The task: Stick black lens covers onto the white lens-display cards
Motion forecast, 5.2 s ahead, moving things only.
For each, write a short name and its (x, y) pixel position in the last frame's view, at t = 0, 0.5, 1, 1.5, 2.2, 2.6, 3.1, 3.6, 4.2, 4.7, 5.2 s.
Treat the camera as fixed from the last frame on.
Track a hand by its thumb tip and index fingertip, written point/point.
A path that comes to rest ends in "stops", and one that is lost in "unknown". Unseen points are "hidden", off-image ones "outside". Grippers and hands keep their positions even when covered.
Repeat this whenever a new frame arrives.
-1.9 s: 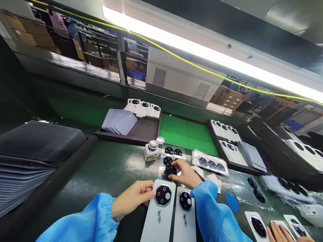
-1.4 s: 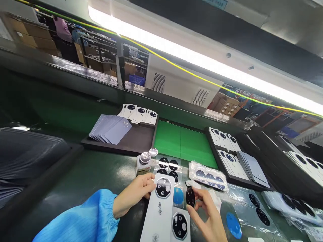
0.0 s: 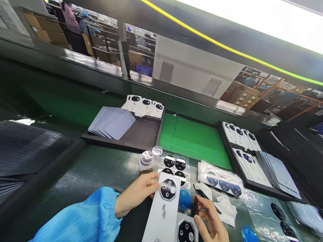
white lens-display card: (164, 210) (162, 212) (162, 213) (161, 212) (156, 235) outside outside outside outside outside outside
black round lens cover: (195, 206) (195, 207) (194, 207) (194, 207) (175, 217) (163, 218) (162, 218) (163, 217) (163, 221) (163, 226) (161, 218)
left hand: (169, 183)/(166, 184) (169, 185)/(167, 187) (169, 187)/(168, 186) (169, 186)/(167, 187) (164, 204)/(163, 204) (161, 211)/(162, 211) (162, 211)/(163, 211) (163, 210)/(165, 209) (161, 213)/(165, 206) (162, 216)/(166, 211) (161, 207)/(163, 205)
right hand: (197, 212)/(194, 197) (197, 212)/(195, 198) (196, 212)/(194, 199) (196, 212)/(194, 198) (178, 224)/(178, 203) (167, 228)/(166, 205) (167, 226)/(164, 205) (166, 223)/(164, 204) (162, 225)/(163, 207) (154, 229)/(163, 212) (176, 230)/(171, 213)

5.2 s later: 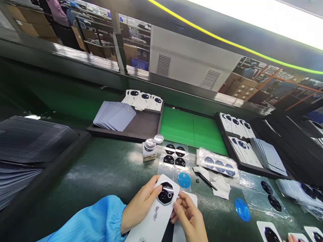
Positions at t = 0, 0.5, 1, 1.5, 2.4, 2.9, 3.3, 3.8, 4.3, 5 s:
white lens-display card: (155, 212) (154, 218) (150, 218) (152, 221) (165, 199) (110, 116) (118, 117) (125, 118) stops
black round lens cover: (165, 193) (164, 196) (160, 199) (163, 204) (166, 195) hidden hidden hidden hidden hidden
left hand: (165, 183)/(167, 184) (167, 206)/(166, 188) (171, 193)/(164, 194) (171, 195)/(166, 197) (166, 194)/(165, 178) (106, 108)/(113, 103) unknown
right hand: (178, 200)/(174, 190) (174, 206)/(170, 197) (168, 214)/(165, 206) (170, 204)/(166, 202) unknown

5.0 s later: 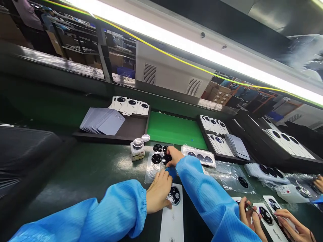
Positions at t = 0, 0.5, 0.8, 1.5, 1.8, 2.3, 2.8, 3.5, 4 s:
white lens-display card: (172, 215) (172, 215) (172, 215) (172, 217) (165, 199) (158, 178) stops
black round lens cover: (167, 159) (168, 160) (182, 162) (187, 196) (182, 181) (184, 165) stops
left hand: (169, 208)/(171, 187) (168, 206)/(172, 185) (168, 207)/(173, 186) (170, 215)/(175, 182) (169, 191)/(167, 183) (162, 172)/(159, 169) stops
right hand: (163, 158)/(164, 153) (165, 162)/(164, 155) (179, 167)/(179, 159) (188, 203)/(182, 193) (184, 185)/(179, 175) (186, 170)/(181, 162) (188, 170)/(183, 164) (186, 168)/(182, 163) (186, 168)/(183, 162)

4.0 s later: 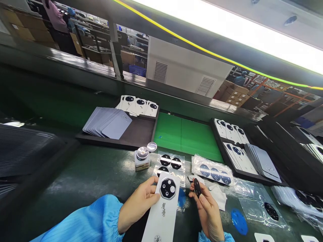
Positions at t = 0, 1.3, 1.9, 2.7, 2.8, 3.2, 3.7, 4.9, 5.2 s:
white lens-display card: (163, 209) (163, 213) (163, 216) (163, 218) (164, 219) (164, 219) (160, 220) (154, 220) (154, 219)
black round lens cover: (197, 188) (176, 193) (171, 195) (171, 197) (171, 197) (171, 197) (169, 197) (164, 196) (164, 196)
left hand: (168, 194)/(163, 187) (169, 196)/(166, 191) (171, 199)/(168, 194) (172, 201)/(169, 195) (172, 201)/(169, 195) (172, 200)/(170, 194) (163, 192)/(167, 195) (161, 190)/(163, 195) (162, 187)/(162, 193)
right hand: (199, 192)/(195, 182) (178, 199)/(178, 183) (173, 203)/(170, 186) (175, 205)/(170, 187) (175, 206)/(171, 188) (175, 205)/(171, 188) (172, 204)/(169, 187) (168, 199)/(167, 182) (179, 194)/(178, 183)

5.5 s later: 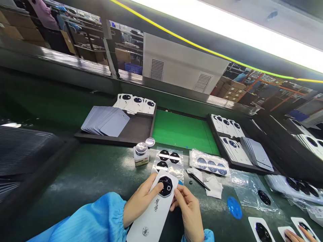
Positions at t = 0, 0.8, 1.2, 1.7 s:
white lens-display card: (155, 206) (150, 212) (149, 213) (156, 214)
black round lens cover: (165, 186) (158, 191) (157, 193) (165, 191)
left hand: (165, 182)/(163, 184) (167, 190)/(161, 183) (163, 176)/(158, 183) (165, 202)/(163, 182)
right hand: (174, 188)/(168, 191) (169, 192)/(163, 199) (165, 193)/(163, 199) (172, 187)/(172, 196)

